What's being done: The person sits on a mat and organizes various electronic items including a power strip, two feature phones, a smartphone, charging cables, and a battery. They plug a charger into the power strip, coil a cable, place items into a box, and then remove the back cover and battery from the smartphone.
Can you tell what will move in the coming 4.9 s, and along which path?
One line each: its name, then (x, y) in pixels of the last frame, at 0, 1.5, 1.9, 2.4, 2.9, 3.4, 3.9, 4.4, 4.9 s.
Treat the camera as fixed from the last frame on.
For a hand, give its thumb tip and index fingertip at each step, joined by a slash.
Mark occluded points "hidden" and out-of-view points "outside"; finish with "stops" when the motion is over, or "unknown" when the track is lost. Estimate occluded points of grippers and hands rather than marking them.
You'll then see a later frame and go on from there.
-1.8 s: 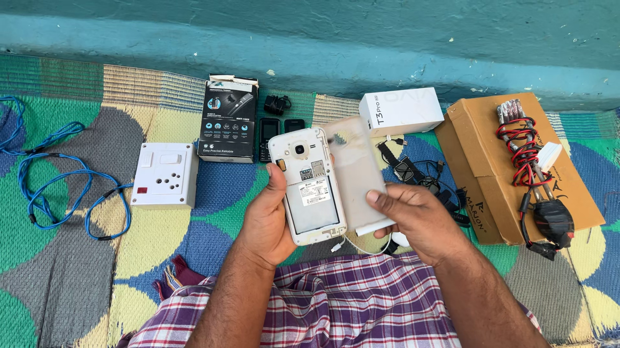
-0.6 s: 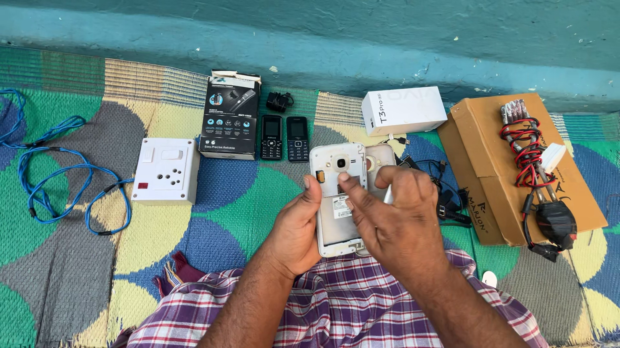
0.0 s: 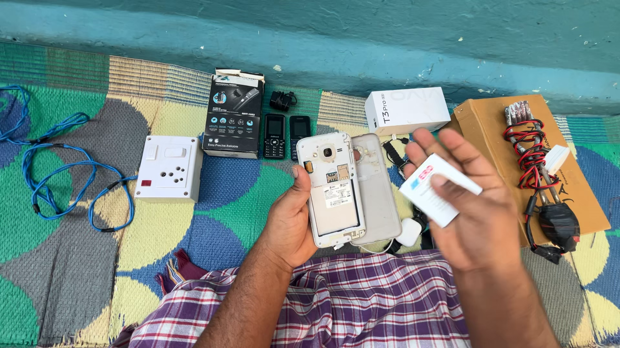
white smartphone with open back: (330, 189) (401, 297) (388, 274) (366, 233) (329, 193) stops
translucent phone back cover: (374, 189) (518, 284) (462, 264) (427, 234) (369, 195) (363, 185) (365, 186) (364, 186) (360, 164)
white ERD phone battery: (440, 189) (523, 201) (505, 191) (471, 182) (417, 191) (400, 198) (392, 206) (386, 207) (373, 200)
left hand: (296, 168)/(342, 163) (325, 244)/(331, 231) (349, 253)/(333, 226) (316, 224)/(348, 210) (292, 171)/(335, 165) (291, 170)/(331, 165) (294, 171)/(335, 168) (294, 170)/(332, 169) (293, 169)/(331, 165)
right hand: (441, 178)/(442, 143) (508, 191)/(547, 167) (495, 179)/(518, 147) (476, 168)/(459, 153) (423, 195)/(425, 153) (396, 211)/(397, 180) (381, 211)/(384, 196) (383, 209)/(383, 199) (365, 222)/(371, 185)

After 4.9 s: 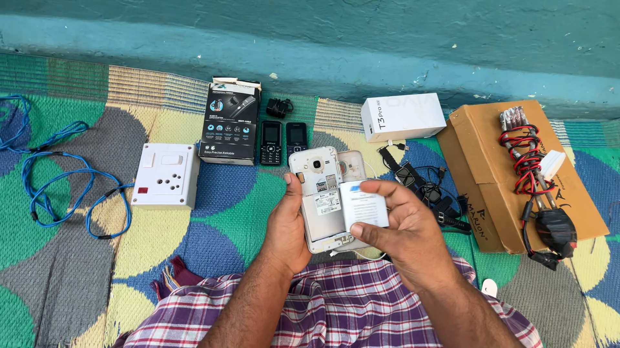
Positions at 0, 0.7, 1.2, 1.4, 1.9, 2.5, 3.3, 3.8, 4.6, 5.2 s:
white smartphone with open back: (323, 199) (321, 200) (331, 204) (334, 205) (336, 206) (315, 193) (316, 198) (319, 198) (324, 199) (322, 193)
translucent phone back cover: (353, 170) (351, 172) (363, 177) (367, 182) (368, 180) (348, 179) (341, 175) (355, 194) (359, 180) (352, 173)
white ERD phone battery: (364, 206) (371, 202) (366, 223) (353, 244) (366, 229) (385, 201) (372, 189) (398, 173) (383, 195) (384, 198)
left hand: (285, 176)/(324, 171) (284, 178)/(321, 172) (296, 185)/(334, 185) (300, 188)/(338, 188) (304, 186)/(345, 189) (274, 174)/(316, 164) (274, 175)/(317, 169) (294, 177)/(326, 175) (285, 177)/(329, 169) (278, 175)/(324, 165)
right hand: (357, 228)/(363, 191) (358, 216)/(357, 204) (373, 215)/(354, 205) (358, 236)/(339, 227) (387, 214)/(349, 202) (386, 207)/(377, 191) (395, 191)/(378, 179) (402, 191)/(399, 172) (387, 190)/(376, 185) (397, 200)/(390, 182)

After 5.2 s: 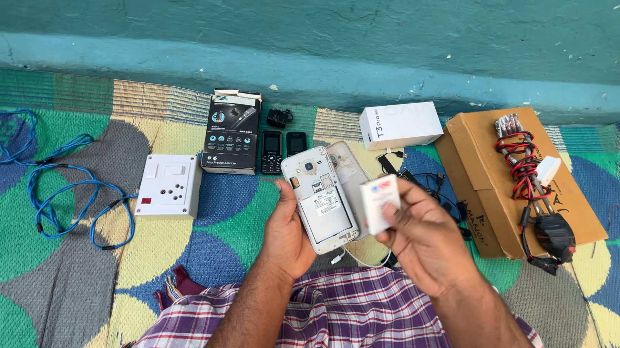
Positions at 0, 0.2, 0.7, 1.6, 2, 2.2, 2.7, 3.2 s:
white smartphone with open back: (321, 200) (319, 198) (314, 193) (328, 220) (329, 209) (339, 215) (351, 222) (334, 204)
translucent phone back cover: (350, 180) (348, 173) (355, 181) (363, 189) (361, 182) (362, 181) (363, 185) (365, 178)
white ERD phone battery: (381, 204) (377, 202) (327, 219) (377, 220) (362, 216) (365, 222) (376, 225) (370, 218)
left hand: (278, 182)/(322, 173) (275, 181)/(321, 170) (272, 179)/(323, 168) (328, 212)/(344, 205) (355, 225)/(350, 204) (357, 226)/(349, 196) (358, 233)/(357, 198) (352, 216)/(355, 206)
right hand: (393, 205)/(387, 188) (383, 218)/(402, 196) (326, 244)/(326, 240) (382, 229)/(377, 217) (374, 224)/(364, 207) (409, 218)/(364, 215) (369, 228)/(372, 223) (372, 228)/(371, 206)

